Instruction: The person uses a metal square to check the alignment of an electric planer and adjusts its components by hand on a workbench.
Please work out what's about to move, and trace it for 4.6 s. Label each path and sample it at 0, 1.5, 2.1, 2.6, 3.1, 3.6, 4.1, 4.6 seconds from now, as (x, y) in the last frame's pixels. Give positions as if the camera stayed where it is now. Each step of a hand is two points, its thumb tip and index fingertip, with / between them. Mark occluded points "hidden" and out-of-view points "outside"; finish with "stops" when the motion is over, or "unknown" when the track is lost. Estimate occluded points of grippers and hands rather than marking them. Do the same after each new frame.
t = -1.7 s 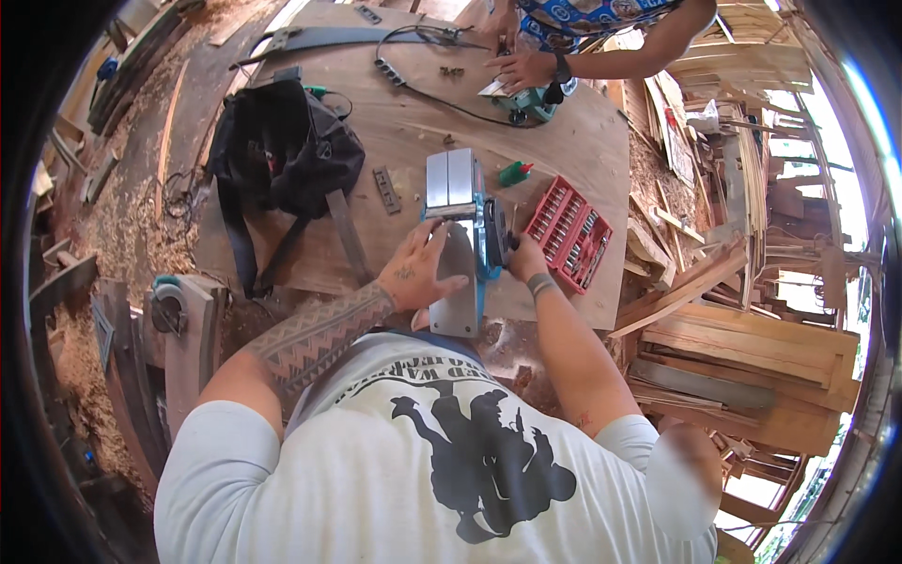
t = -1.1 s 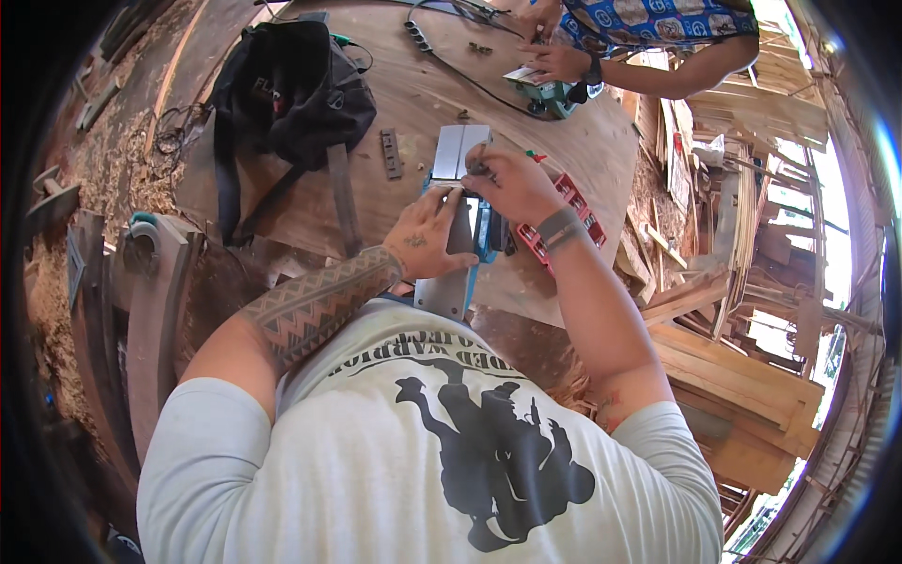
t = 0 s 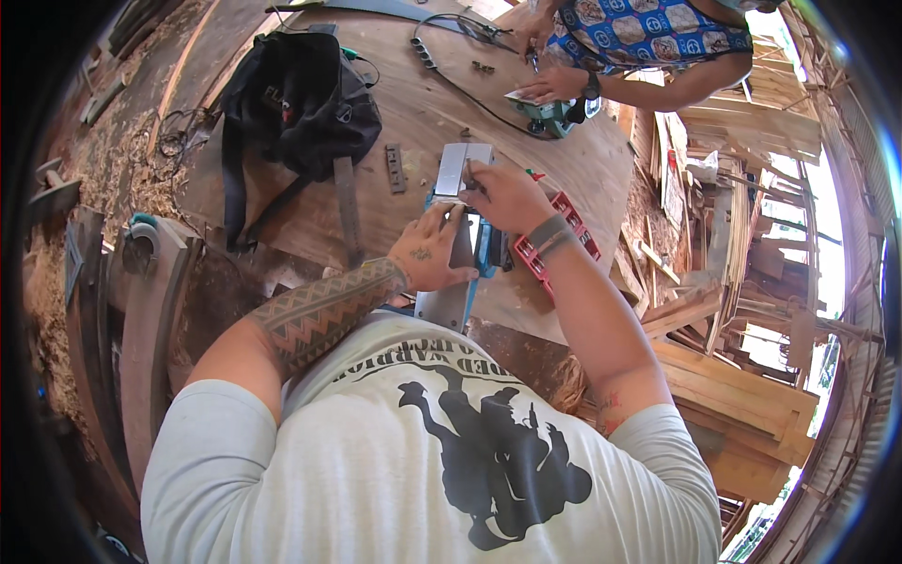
metal square with yellow handle: (348, 214) (425, 263) (470, 242) (476, 235) stops
left hand: (469, 272)/(456, 205) (418, 351)/(399, 305) (465, 342)/(451, 295) (468, 332)/(462, 265) (472, 311)/(460, 276) (471, 309)/(459, 277) (469, 310)/(462, 279) (468, 311)/(463, 269)
right hand: (462, 191)/(471, 174) (493, 202)/(492, 187) (494, 220)/(490, 199) (490, 219)/(493, 214) (496, 215)/(491, 188) (498, 217)/(494, 189) (497, 214)/(496, 190) (498, 210)/(493, 188)

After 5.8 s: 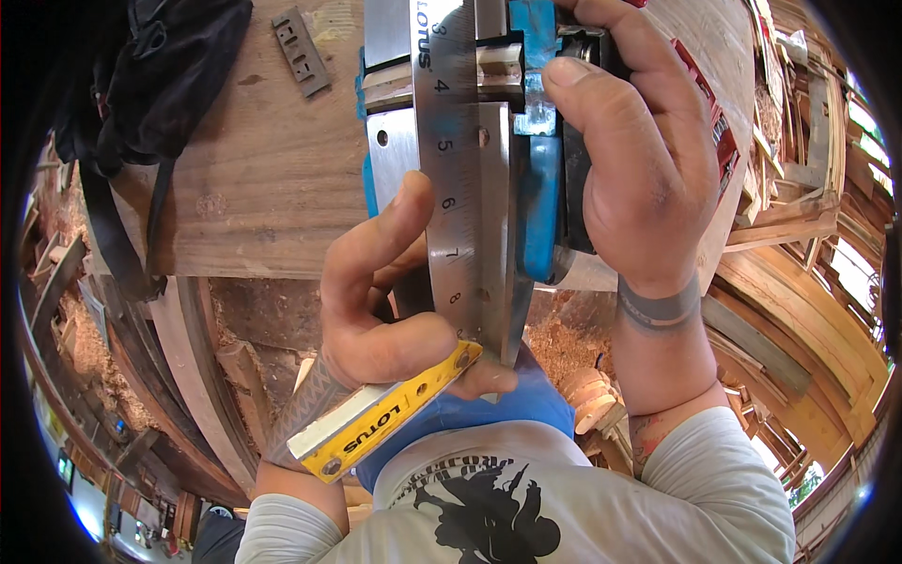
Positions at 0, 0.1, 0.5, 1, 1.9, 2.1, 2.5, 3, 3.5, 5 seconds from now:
blue electric planer: (475, 144) (475, 144) (474, 146) (478, 148) (471, 149) (476, 147) (475, 148) (475, 147) (478, 146) (425, 164)
metal square with yellow handle: (454, 247) (452, 247) (452, 247) (455, 248) (449, 250) (454, 248) (451, 248) (452, 244) (453, 243) (226, 199)
left hand: (502, 368)/(429, 213) (502, 368)/(424, 204) (499, 373)/(420, 204) (501, 370)/(427, 236) (501, 377)/(434, 286) (503, 378)/(438, 293) (505, 382)/(439, 309) (505, 384)/(443, 325) (507, 377)/(452, 323) (308, 280)/(299, 254)
right hand: (576, 75)/(555, 4) (575, 66)/(555, 4) (574, 58)/(549, 4) (577, 68)/(550, 6) (566, 55)/(537, 8) (564, 55)/(540, 7) (585, 55)/(541, 2) (580, 50)/(541, 4) (562, 50)/(538, 6) (525, 75)/(525, 19)

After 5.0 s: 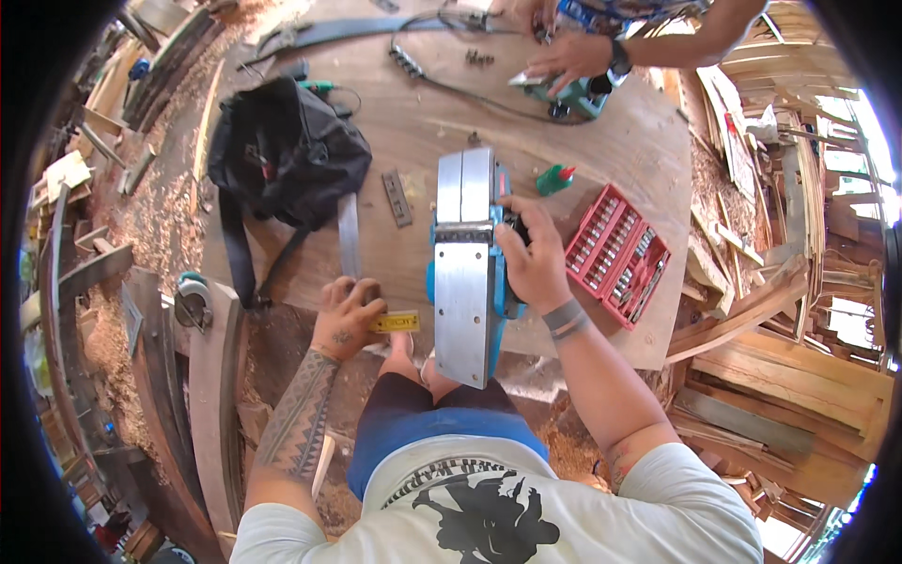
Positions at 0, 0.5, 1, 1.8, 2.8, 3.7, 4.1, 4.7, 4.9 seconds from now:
blue electric planer: (468, 265) (475, 260) (477, 264) (492, 272) (503, 264) (494, 271) (491, 270) (505, 269) (512, 272)
metal square with yellow handle: (350, 264) (361, 237) (379, 283) stops
left hand: (382, 329)/(384, 309) (385, 323)/(390, 290) (450, 194)/(465, 217) (469, 224)/(479, 227) (496, 190)/(495, 166) (475, 192)/(476, 157) (444, 257)/(494, 229) (450, 258)/(494, 232) (454, 261)/(498, 235)
right hand: (509, 231)/(511, 205) (513, 229)/(526, 209) (522, 236)/(548, 224) (542, 237)/(543, 227) (531, 214)/(515, 216) (500, 211)/(496, 222) (495, 206)/(494, 224) (535, 230)/(536, 240) (548, 253)/(551, 262)

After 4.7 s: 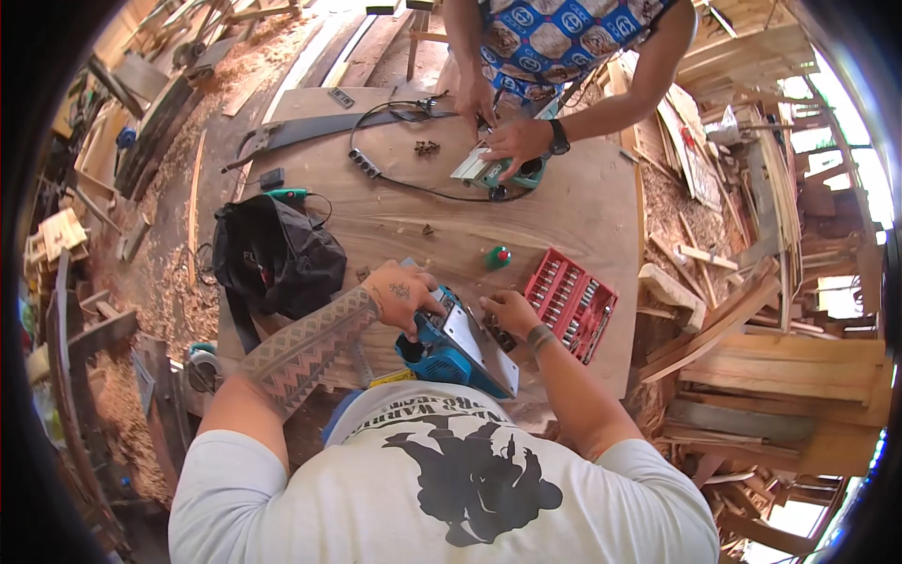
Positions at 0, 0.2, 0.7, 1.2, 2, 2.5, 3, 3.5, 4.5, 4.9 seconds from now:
left hand: (410, 341)/(443, 314) (414, 342)/(446, 316) (411, 328)/(444, 300) (393, 304)/(429, 283) (407, 318)/(440, 294) (410, 330)/(440, 308) stops
right hand: (483, 299)/(488, 305) (498, 315)/(504, 321) (505, 331)/(511, 327) (481, 358)/(500, 347) (479, 361)/(500, 356) (483, 371)/(508, 356) stops

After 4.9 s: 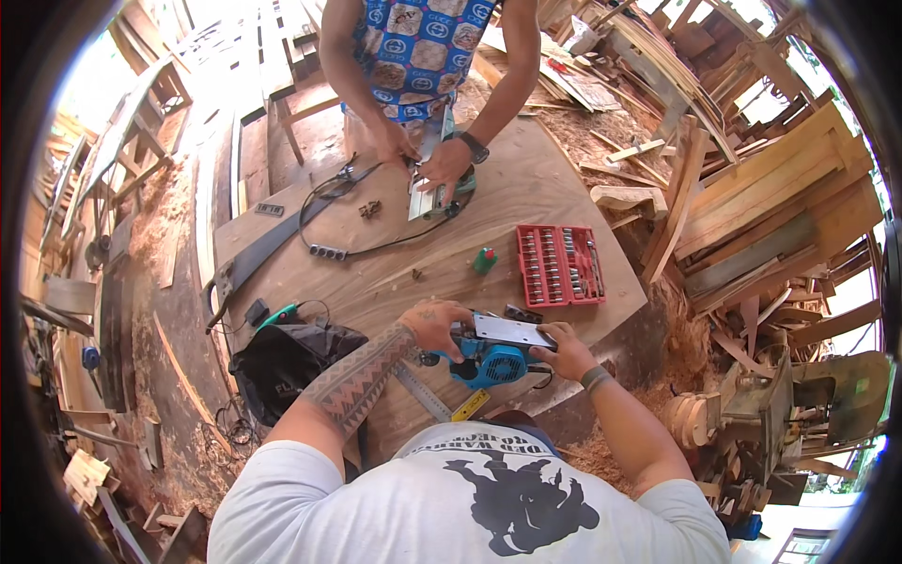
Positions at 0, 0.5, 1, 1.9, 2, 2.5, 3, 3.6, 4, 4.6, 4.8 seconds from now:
ratchet socket wrench: hidden hidden hidden hidden hidden hidden hidden (377, 190) (377, 190) (380, 266) (381, 243)
left hand: (458, 360)/(471, 327) (457, 359)/(469, 327) (458, 359)/(469, 328) (458, 359)/(469, 327) (458, 359)/(469, 327) (458, 359)/(469, 326) (457, 359)/(469, 326) (458, 359)/(470, 328) (460, 359)/(470, 327) (391, 268)/(388, 272) (389, 258)/(375, 264)

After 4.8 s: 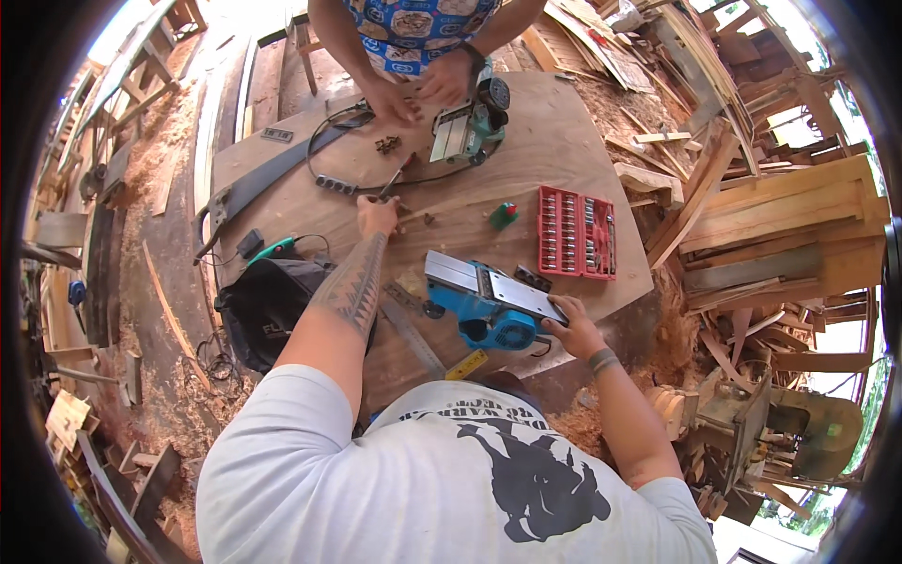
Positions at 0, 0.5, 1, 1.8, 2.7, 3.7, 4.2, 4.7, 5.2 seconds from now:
ratchet socket wrench: (393, 180) (387, 178) (503, 271) (518, 248) (500, 245) (496, 247) stops
left hand: (397, 197)/(381, 202) (377, 189)/(364, 187) (449, 264)/(452, 240) (491, 255)/(493, 248) (454, 314)/(467, 281) stops
right hand: (544, 322)/(552, 296) (536, 319)/(546, 292) (483, 276)/(493, 241) (506, 246)/(521, 237) (477, 252)/(477, 236) (476, 254)/(483, 243) (476, 250)/(484, 244) (488, 249)/(486, 246) (487, 249)/(486, 247)

